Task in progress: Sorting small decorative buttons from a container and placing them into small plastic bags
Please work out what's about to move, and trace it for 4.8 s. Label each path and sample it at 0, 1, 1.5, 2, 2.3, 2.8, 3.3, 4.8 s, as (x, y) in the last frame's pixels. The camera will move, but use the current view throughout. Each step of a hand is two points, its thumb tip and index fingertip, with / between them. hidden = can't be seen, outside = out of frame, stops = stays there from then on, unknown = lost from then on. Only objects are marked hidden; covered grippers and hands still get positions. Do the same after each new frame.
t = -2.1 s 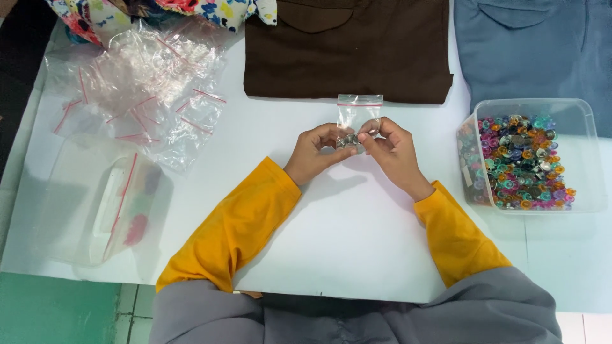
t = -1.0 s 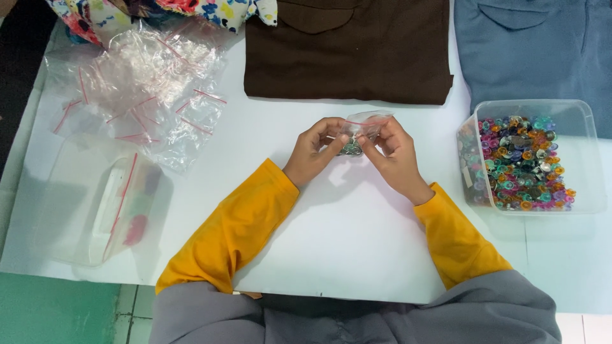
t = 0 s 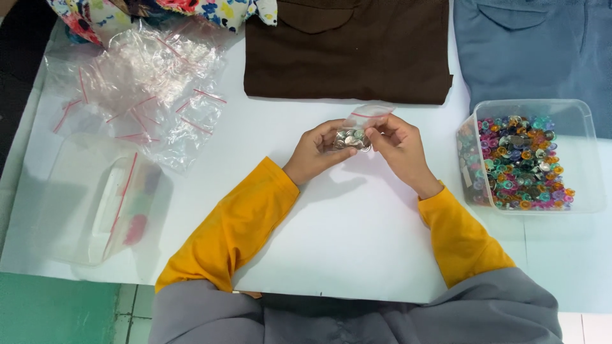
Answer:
small clear zip bag of silver buttons: (359, 131) (361, 132) (361, 126) (351, 142) (350, 149) (351, 150) (352, 149) (352, 155)
left hand: (355, 151)/(354, 123) (352, 146)/(355, 131) (352, 139)/(356, 127) (347, 139)/(350, 136) (347, 140)/(349, 129) (342, 128)/(338, 126) (341, 129)/(336, 128) (344, 133)/(341, 133)

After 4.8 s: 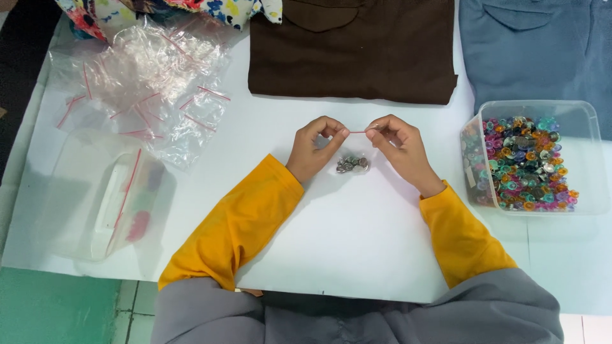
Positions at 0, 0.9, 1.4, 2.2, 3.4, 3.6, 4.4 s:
left hand: (347, 132)/(344, 132) (345, 132)/(344, 131) (352, 140)/(351, 136) (353, 140)/(353, 138) (350, 143)/(347, 132) (348, 141)/(349, 142) (345, 155)/(341, 136)
right hand: (370, 132)/(368, 132) (374, 132)/(372, 131) (364, 140)/(364, 135) (359, 142)/(357, 140) (375, 130)/(372, 134) (358, 149)/(355, 135) (349, 164)/(351, 139)

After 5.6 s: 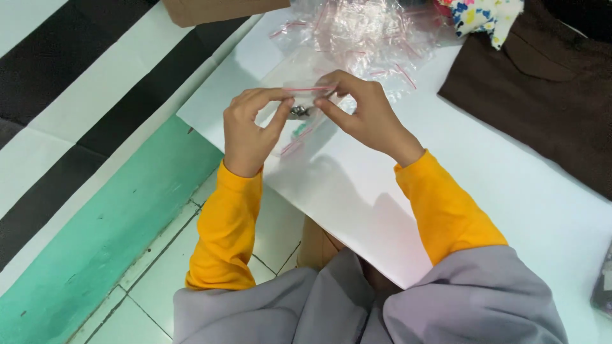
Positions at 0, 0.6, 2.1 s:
small clear zip bag of silver buttons: (303, 101) (286, 126) (281, 128)
left hand: (291, 100)/(293, 97) (277, 138)/(279, 132) (332, 182)/(331, 169)
right hand: (316, 102)/(316, 93) (297, 114)/(295, 110) (318, 136)/(308, 104)

